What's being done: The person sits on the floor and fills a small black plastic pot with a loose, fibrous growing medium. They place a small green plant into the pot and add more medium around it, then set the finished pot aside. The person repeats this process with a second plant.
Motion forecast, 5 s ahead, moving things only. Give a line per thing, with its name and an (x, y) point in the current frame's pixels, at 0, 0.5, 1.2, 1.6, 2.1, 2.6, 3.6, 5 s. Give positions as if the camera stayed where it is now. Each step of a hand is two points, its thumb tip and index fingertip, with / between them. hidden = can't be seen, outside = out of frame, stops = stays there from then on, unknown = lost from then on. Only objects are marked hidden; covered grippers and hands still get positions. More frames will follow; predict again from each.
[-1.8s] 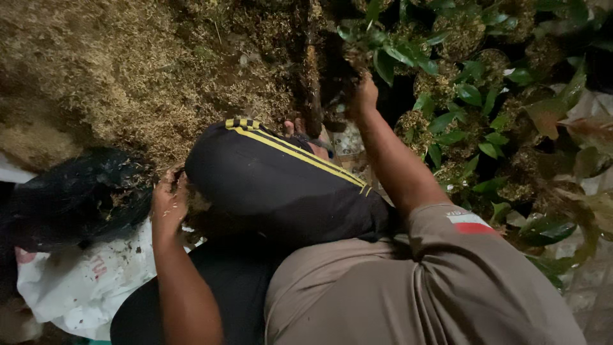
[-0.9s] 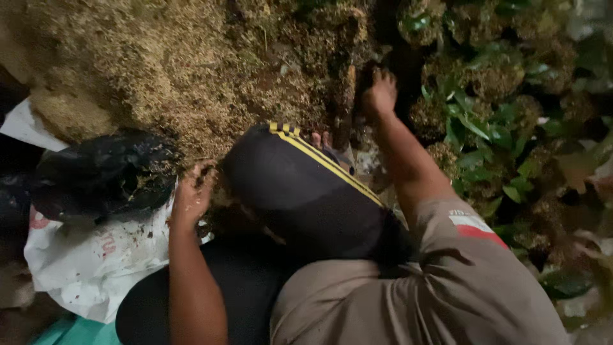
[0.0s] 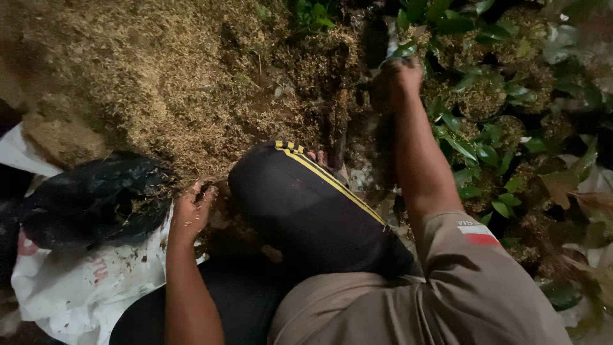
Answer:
blue-handled scissors: (392, 48) (402, 58) stops
small wooden-handled hoe: (342, 105) (343, 102) (337, 118) (385, 127) (351, 129) (327, 128) (266, 131) (379, 133)
left hand: (211, 191)/(200, 182) (213, 189)/(202, 179) (213, 188)/(203, 180) (212, 190)/(201, 179) (210, 191)/(197, 183) (209, 189)/(204, 181) (204, 198)/(198, 188) (109, 183)/(54, 174)
right hand: (389, 64)/(396, 56) (339, 117)/(351, 111) (341, 140)/(358, 116) (381, 152)/(393, 140) (369, 153)/(380, 136) (347, 143)/(362, 123) (322, 128)/(319, 103) (381, 123)/(388, 117)

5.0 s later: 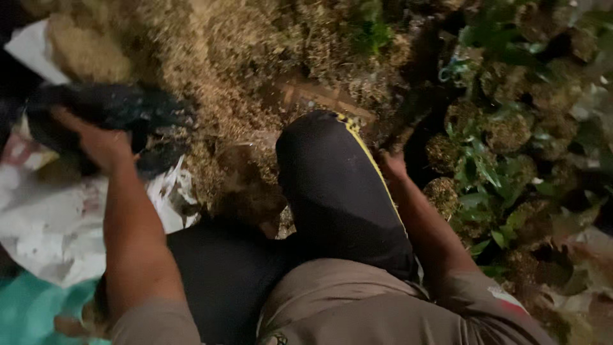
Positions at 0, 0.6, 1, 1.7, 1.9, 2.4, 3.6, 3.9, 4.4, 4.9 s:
small black polybag pot: hidden (34, 131) (161, 152) (176, 151) (182, 156) (216, 146) (176, 198) (207, 175) (268, 116) (277, 133)
clear plastic bowl: (247, 174) (247, 174) (247, 174) (247, 174) (247, 174) (247, 174) (252, 153) (267, 125) (279, 109) (279, 109)
left hand: (104, 133)/(48, 108) (61, 136)/(12, 134) (174, 181)/(160, 173) (165, 178)/(130, 162) (176, 175)/(150, 149) (212, 163)/(203, 150) (139, 200)/(141, 187) (166, 175)/(168, 157) (237, 118)/(233, 103) (242, 127)/(247, 105)
right hand: (389, 135)/(395, 132) (283, 95)/(275, 82) (179, 141)/(177, 139) (220, 135)/(212, 126) (218, 147)/(201, 133) (232, 166)/(231, 163) (292, 213)/(247, 215) (313, 166)/(272, 161) (333, 81)/(333, 66) (345, 21)/(355, 35)

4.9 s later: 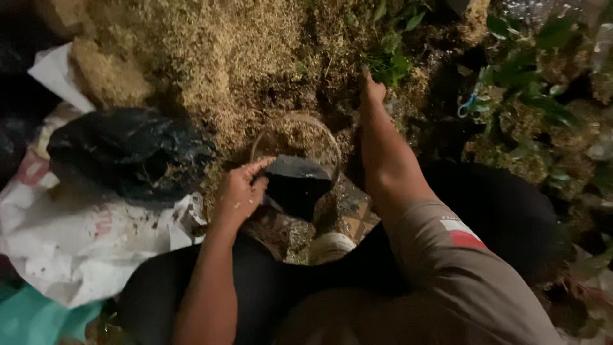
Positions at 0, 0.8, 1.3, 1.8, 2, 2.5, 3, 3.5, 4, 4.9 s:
small black polybag pot: (297, 187) (297, 182) (298, 180) (299, 174) (298, 174) (300, 179) (300, 177) (298, 172) (301, 169) (296, 154)
bunch of green seedlings: (390, 65) (439, 21) (419, 32) stops
yellowish leaf: hidden hidden hidden (308, 67) (306, 69) (338, 29) (385, 13) stops
handful of fibrous growing medium: hidden hidden hidden hidden hidden hidden hidden hidden (313, 75) (318, 123)
left hand: (264, 179)/(270, 159) (267, 174)/(277, 155) (267, 168)/(272, 147) (268, 165)/(275, 146) (267, 165)/(274, 144) (268, 168)/(276, 148) (268, 168)/(276, 147) (268, 166)/(276, 145) (271, 158)/(276, 137) (281, 151)/(277, 145)
right hand: (363, 70)/(370, 81) (415, 35)/(420, 40) (348, 72)/(368, 54) (322, 70)/(338, 53) (325, 71)/(326, 57) (336, 43)/(337, 45) (293, 105)/(298, 72) (327, 43)/(312, 14) (312, 80)/(304, 79) (331, 129)/(332, 108)

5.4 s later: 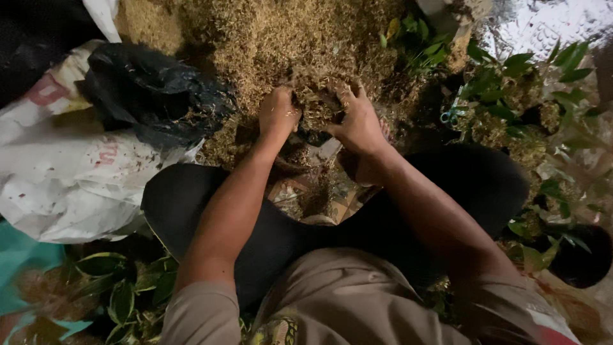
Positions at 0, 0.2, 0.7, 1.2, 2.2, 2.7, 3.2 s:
small black polybag pot: (312, 120) (308, 118) (308, 122) (309, 121) (303, 122) (321, 116) (296, 117)
handful of fibrous growing medium: (321, 94) (310, 92) (314, 105) hidden hidden hidden hidden
left hand: (298, 111)/(290, 105) (297, 111)/(289, 100) (294, 105)/(294, 99) (284, 113)/(284, 99) (293, 96)/(297, 94) (301, 92)/(297, 98) (272, 115)/(264, 113)
right hand: (325, 125)/(336, 80) (330, 119)/(325, 98) (323, 128)/(313, 124) (367, 111)/(342, 110) (326, 128)/(323, 130) (325, 128)/(315, 127) (335, 116)/(328, 118)

